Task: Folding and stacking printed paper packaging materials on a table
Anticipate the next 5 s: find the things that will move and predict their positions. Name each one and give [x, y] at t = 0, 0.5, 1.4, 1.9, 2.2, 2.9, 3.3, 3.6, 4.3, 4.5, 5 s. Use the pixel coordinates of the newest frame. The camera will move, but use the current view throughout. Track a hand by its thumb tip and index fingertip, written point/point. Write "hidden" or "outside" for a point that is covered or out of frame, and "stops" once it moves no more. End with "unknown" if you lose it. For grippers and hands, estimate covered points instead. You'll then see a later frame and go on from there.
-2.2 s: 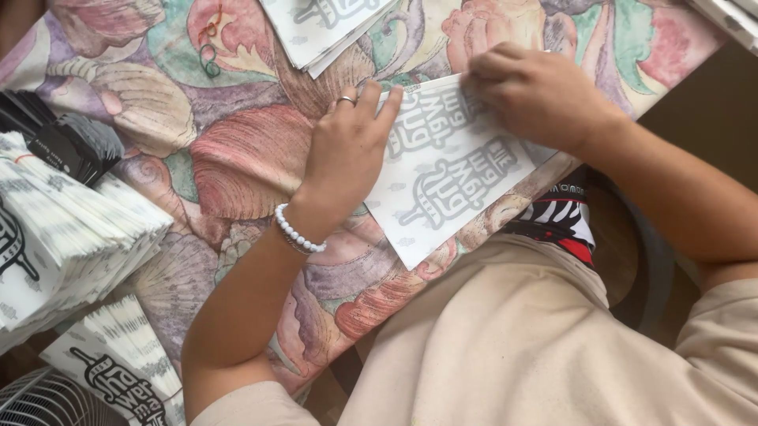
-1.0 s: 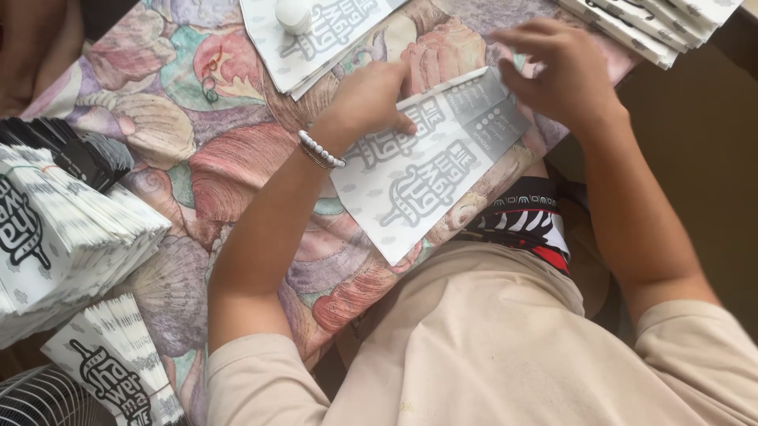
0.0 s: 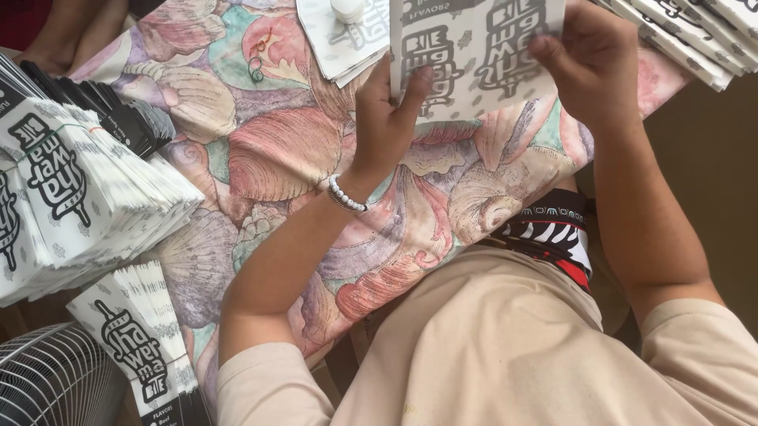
printed shawarma paper wrapper: [476, 53] [487, 105] [474, 108] [474, 116] [478, 121] [467, 121] [467, 122] [462, 124] [465, 125] stops
left hand: [428, 76]/[429, 57] [390, 108]/[365, 59] [375, 108]/[375, 105] [408, 171]/[412, 167] [406, 176]/[407, 174] [396, 176]/[402, 175] [388, 178]/[401, 172] [385, 175]/[392, 184] [390, 179]/[399, 182] [391, 179]/[396, 183] [386, 186]/[398, 184]
right hand: [527, 42]/[529, 30] [490, 35]/[490, 38] [451, 192]/[444, 180] [442, 182]/[433, 173] [446, 168]/[440, 163] [456, 164]/[444, 159] [468, 158]/[455, 156] [495, 143]/[482, 147] [533, 128]/[519, 132] [543, 127]/[526, 130] [540, 134]/[530, 134]

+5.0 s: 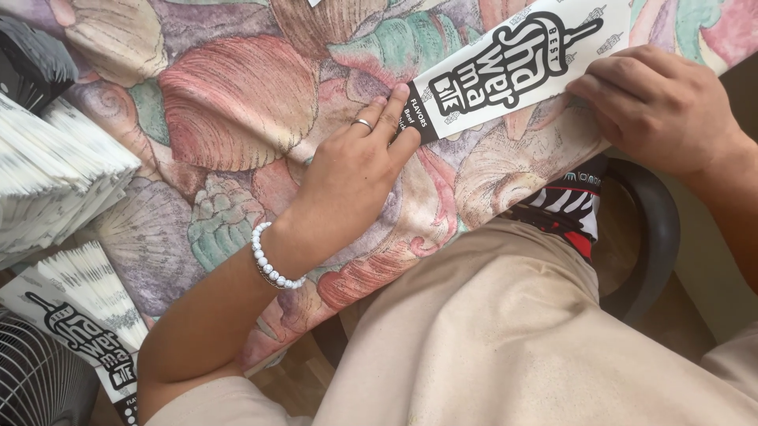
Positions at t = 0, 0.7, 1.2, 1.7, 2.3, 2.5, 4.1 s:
printed shawarma paper wrapper: [497, 75] [502, 60] [486, 71] [497, 69] [498, 72] [495, 71] [498, 57]
left hand: [383, 155]/[399, 152] [399, 158]/[409, 144] [415, 160]/[451, 120] [391, 159]/[436, 126] [398, 152]/[428, 131] [402, 153]/[440, 124] [389, 101]/[394, 55]
right hand: [591, 87]/[576, 85] [451, 71]/[440, 75] [633, 5]/[642, 21] [610, 78]/[575, 82] [593, 84]/[576, 87] [509, 76]/[469, 56] outside

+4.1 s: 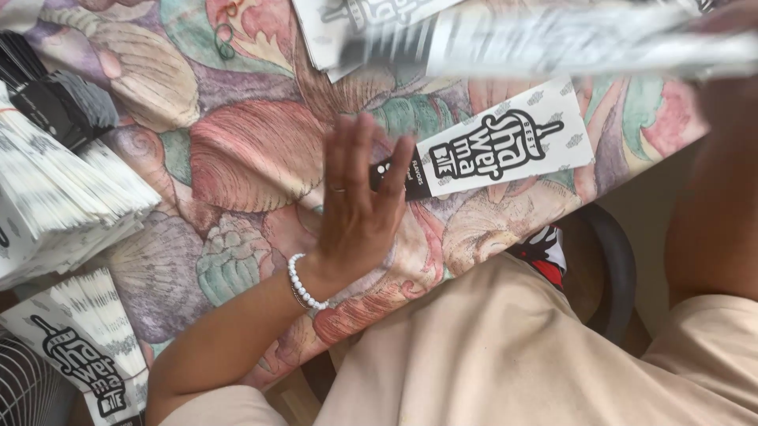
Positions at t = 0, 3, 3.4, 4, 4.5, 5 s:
printed shawarma paper wrapper: [486, 148] [485, 143] [490, 166] [496, 200] [487, 156] [478, 150]
bunch of folded shawarma wrappers: [545, 45] hidden [513, 135] [485, 154] [481, 146] [477, 147]
left hand: [394, 166]/[406, 144] [426, 189]/[423, 183] [422, 235]/[339, 175] [442, 228]/[426, 177] [423, 205]/[413, 184] [428, 210]/[432, 187]

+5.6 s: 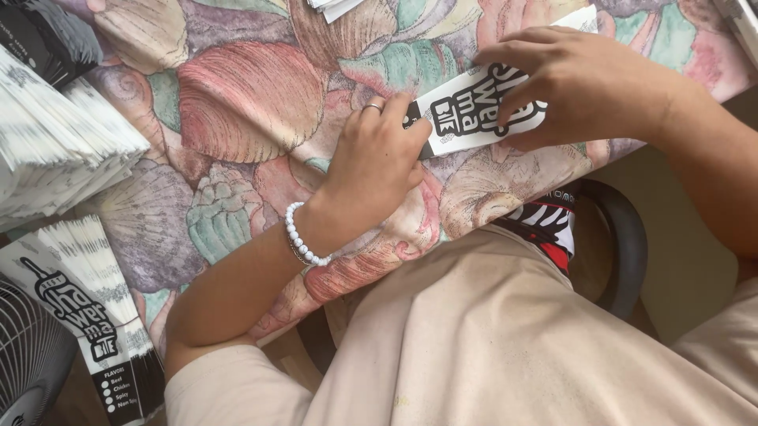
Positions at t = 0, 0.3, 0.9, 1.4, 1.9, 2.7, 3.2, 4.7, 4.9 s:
printed shawarma paper wrapper: [486, 106] [486, 111] [562, 3] outside [531, 66] [521, 69] stops
bunch of folded shawarma wrappers: [486, 104] [486, 109] [562, 3] outside [531, 66] [521, 69] stops
left hand: [418, 169]/[412, 146] [417, 168]/[419, 137] [528, 58]/outside [493, 59]/[500, 36] [501, 202]/[451, 181] [438, 109]/[426, 106] [423, 124]/[475, 97] [438, 104]/[454, 102] [439, 110]/[458, 95]
right hand: [507, 149]/[508, 133] [473, 109]/[452, 72] outside [584, 4]/outside [516, 20]/[506, 18] [546, 110]/[519, 36] [590, 116]/[559, 111] [610, 108]/[597, 94] [560, 105]/[549, 36]

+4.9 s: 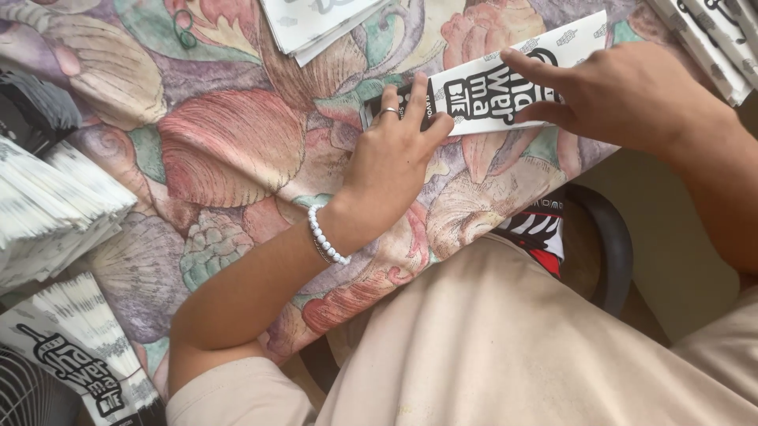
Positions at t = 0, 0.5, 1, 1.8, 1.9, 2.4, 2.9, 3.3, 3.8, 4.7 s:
printed shawarma paper wrapper: [491, 92] [496, 94] [502, 90] [498, 87] [489, 82] [489, 24] hidden hidden hidden hidden
bunch of folded shawarma wrappers: [491, 92] [496, 94] [502, 90] [498, 87] [489, 82] [489, 24] hidden hidden hidden hidden
printed shawarma paper sheets: [317, 19] [317, 19] [317, 19] [317, 19] [317, 19] [317, 19] [317, 19] [317, 19] [317, 19] outside
left hand: [417, 137]/[434, 121] [423, 135]/[415, 106] [433, 83]/[416, 86] [406, 86]/[412, 81] [399, 82]/[406, 75] [338, 49]/[343, 52] [311, 33]/[310, 45] [305, 22]/[295, 20] [319, 43]/[305, 18] [323, 30]/[285, 18]
right hand: [532, 121]/[515, 57] [532, 131]/[516, 42] [529, 131]/[514, 46] [610, 62]/[609, 7] [600, 33]/[594, 9] outside outside outside [341, 17]/outside outside

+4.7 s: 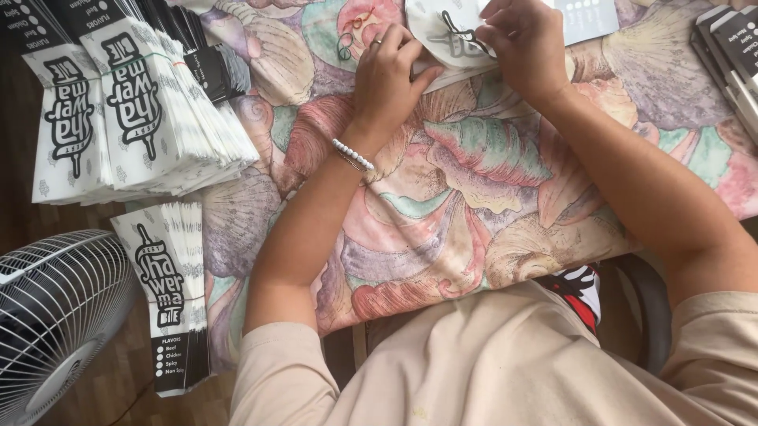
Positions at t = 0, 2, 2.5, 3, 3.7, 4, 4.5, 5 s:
printed shawarma paper sheets: [497, 24] [477, 23] [480, 22] [481, 28] [482, 38] [487, 41] [490, 40] [484, 43]
left hand: [444, 71]/[420, 56] [427, 51]/[416, 31] [424, 42]/[420, 43] unknown

